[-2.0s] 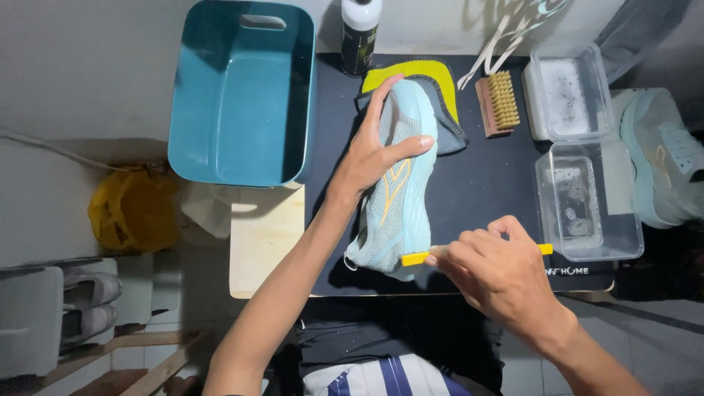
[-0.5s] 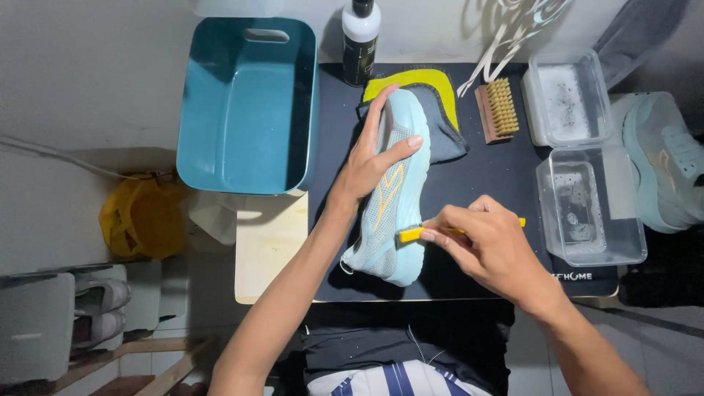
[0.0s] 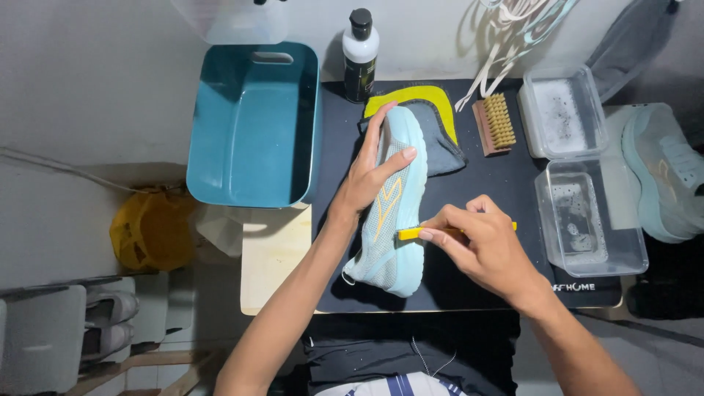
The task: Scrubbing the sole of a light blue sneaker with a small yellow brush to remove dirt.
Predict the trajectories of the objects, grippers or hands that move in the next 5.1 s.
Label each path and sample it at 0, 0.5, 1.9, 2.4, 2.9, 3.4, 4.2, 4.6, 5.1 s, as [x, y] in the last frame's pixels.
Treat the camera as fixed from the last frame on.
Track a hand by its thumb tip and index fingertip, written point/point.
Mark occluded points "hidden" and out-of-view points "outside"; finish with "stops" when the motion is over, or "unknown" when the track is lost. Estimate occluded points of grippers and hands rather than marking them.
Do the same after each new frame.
small yellow brush: [456, 230] [473, 214] [475, 268] [484, 257] [473, 138] [456, 132] [427, 200] [419, 234] [429, 201]
left hand: [420, 152]/[397, 103] [423, 150]/[400, 101] [416, 143]/[397, 101] [410, 147]/[396, 105] stops
right hand: [421, 231]/[425, 233] [437, 216]/[442, 217] [434, 270]/[442, 269] [448, 276]/[452, 274] [416, 173]/[446, 161] [410, 180]/[443, 160] [391, 251]/[420, 231] [385, 286]/[417, 264] [395, 256]/[425, 234]

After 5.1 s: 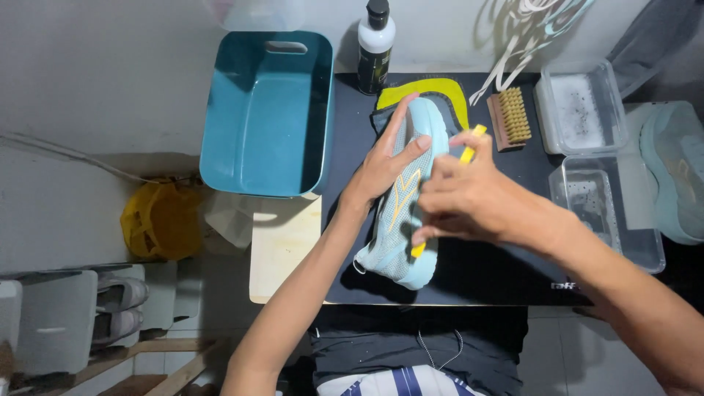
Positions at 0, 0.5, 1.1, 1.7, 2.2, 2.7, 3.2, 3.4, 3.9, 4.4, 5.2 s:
small yellow brush: [448, 191] [461, 164] [484, 137] [440, 228] [446, 217] [454, 192] [479, 159] [462, 189] [444, 220] [451, 219] [468, 205]
right hand: [412, 246]/[443, 225] [413, 212]/[441, 193] [421, 176]/[461, 165] [410, 275]/[433, 259] [405, 261]/[439, 245] [413, 246]/[448, 223] [426, 208]/[451, 188] [411, 236]/[444, 217] [399, 266]/[426, 248] [419, 268]/[441, 249] [427, 241]/[450, 234]

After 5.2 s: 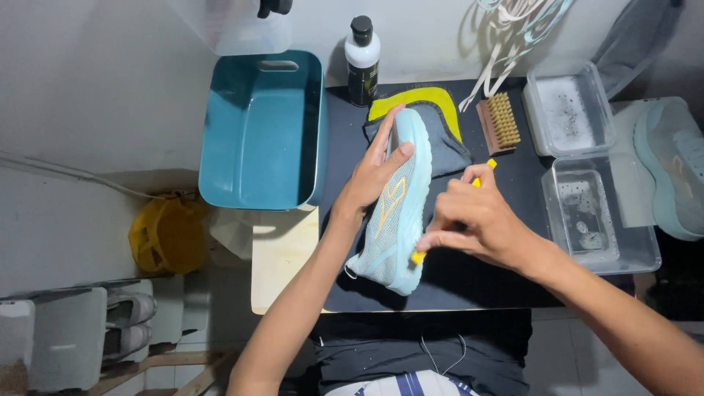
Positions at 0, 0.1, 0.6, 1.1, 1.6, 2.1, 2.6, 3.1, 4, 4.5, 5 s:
light blue sneaker: [396, 204] [398, 203] [406, 219] [406, 242] [407, 244] [408, 245] [410, 244] [411, 242] [410, 242] [412, 246] [413, 259]
small yellow brush: [453, 211] [458, 219] [518, 142] [515, 183] [476, 201] [517, 146] [642, 193] [597, 215] [629, 215] [641, 225] [525, 161]
left hand: [418, 147]/[407, 103] [418, 145]/[407, 101] [425, 159]/[423, 118] [431, 177]/[453, 150] [438, 176]/[458, 154] [437, 178]/[454, 154] [439, 177]/[457, 157] [446, 177]/[460, 156] [441, 177]/[458, 155] [445, 180]/[462, 159] [458, 198]/[476, 173]
right hand: [415, 248]/[437, 240] [424, 262]/[443, 251] [474, 138]/[487, 142] [462, 191]/[484, 204] [431, 228]/[466, 225] [465, 173]/[491, 170] [640, 172]/[641, 188] [588, 199]/[599, 202] [609, 207]/[620, 209] [602, 210]/[605, 198] [484, 179]/[501, 182]

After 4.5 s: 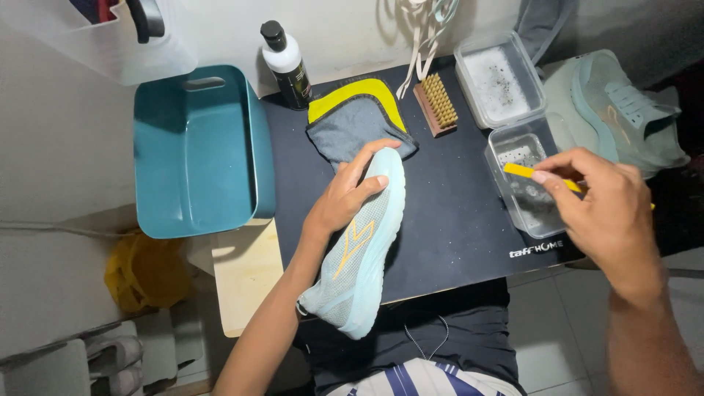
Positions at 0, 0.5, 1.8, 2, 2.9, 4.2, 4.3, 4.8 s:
light blue sneaker: [363, 245] [365, 258] stops
small yellow brush: [574, 186] [453, 144] [456, 147] [434, 195] [458, 164] [465, 121] [453, 143] [434, 185]
left hand: [381, 175]/[398, 150] [396, 190]/[413, 162] [398, 195]/[414, 168] [398, 197]/[414, 170] [393, 194]/[411, 168] [400, 198]/[416, 171] stops
right hand: [537, 178]/[539, 165] [419, 167]/[437, 167] [419, 177]/[439, 174] [398, 232]/[424, 222] [415, 202]/[433, 196] [427, 155]/[447, 153] [418, 188]/[438, 178] [401, 223]/[429, 213]

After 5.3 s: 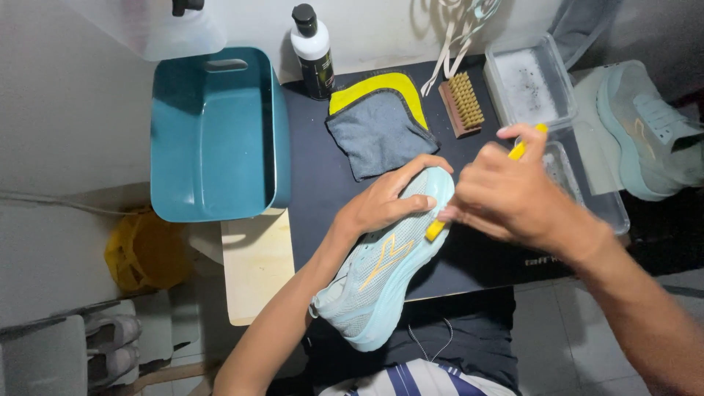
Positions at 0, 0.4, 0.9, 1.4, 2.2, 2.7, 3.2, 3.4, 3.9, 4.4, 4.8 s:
small yellow brush: [486, 181] [479, 209] [499, 159] [486, 185] [487, 177] [446, 248] [458, 232] [501, 169] [480, 183] [456, 214] [455, 212]
left hand: [429, 202]/[448, 173] [427, 201]/[445, 172] [431, 194]/[437, 170] [426, 196]/[435, 170] stops
right hand: [443, 210]/[470, 209] [431, 239]/[452, 235] [444, 186]/[470, 189] [425, 205]/[461, 212] [431, 210]/[473, 207] [402, 275]/[425, 271] [413, 251]/[435, 252] [447, 189]/[471, 193] [428, 217]/[463, 213] [413, 245]/[448, 241] [413, 246]/[446, 238]

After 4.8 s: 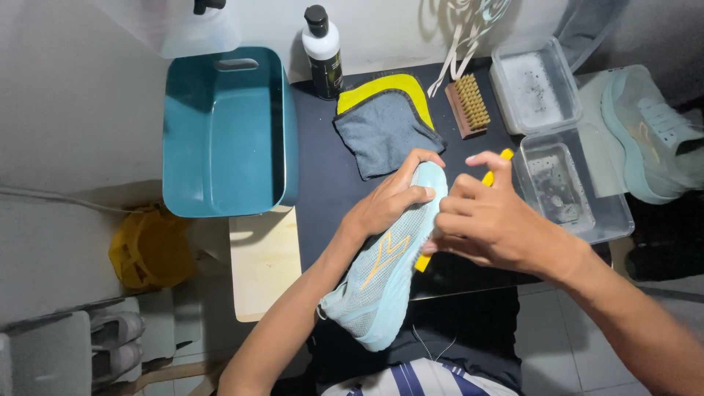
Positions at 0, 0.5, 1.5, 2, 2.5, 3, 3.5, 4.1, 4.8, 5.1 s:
light blue sneaker: [391, 257] [391, 256] [387, 256] [389, 257] [389, 256] [389, 256] [390, 257] [386, 255] [378, 233] [382, 236]
small yellow brush: [463, 210] [464, 205] [504, 174] [448, 240] [447, 247] [484, 204] [500, 177] [456, 246] [448, 212] [410, 292]
left hand: [429, 190]/[439, 169] [428, 191]/[438, 168] [424, 190]/[435, 165] [422, 187]/[433, 165] [421, 188]/[429, 166] [419, 189]/[429, 167] [422, 191]/[431, 167] [413, 184]/[423, 162] [393, 158]/[404, 140] [396, 159]/[406, 142]
right hand: [422, 243]/[455, 236] [424, 229]/[454, 227] [444, 193]/[474, 194] [395, 261]/[429, 258] [398, 264]/[429, 267] [434, 224]/[468, 226] [447, 196]/[472, 200] [410, 263]/[441, 263] [404, 226]/[440, 236] [370, 322]/[397, 314]

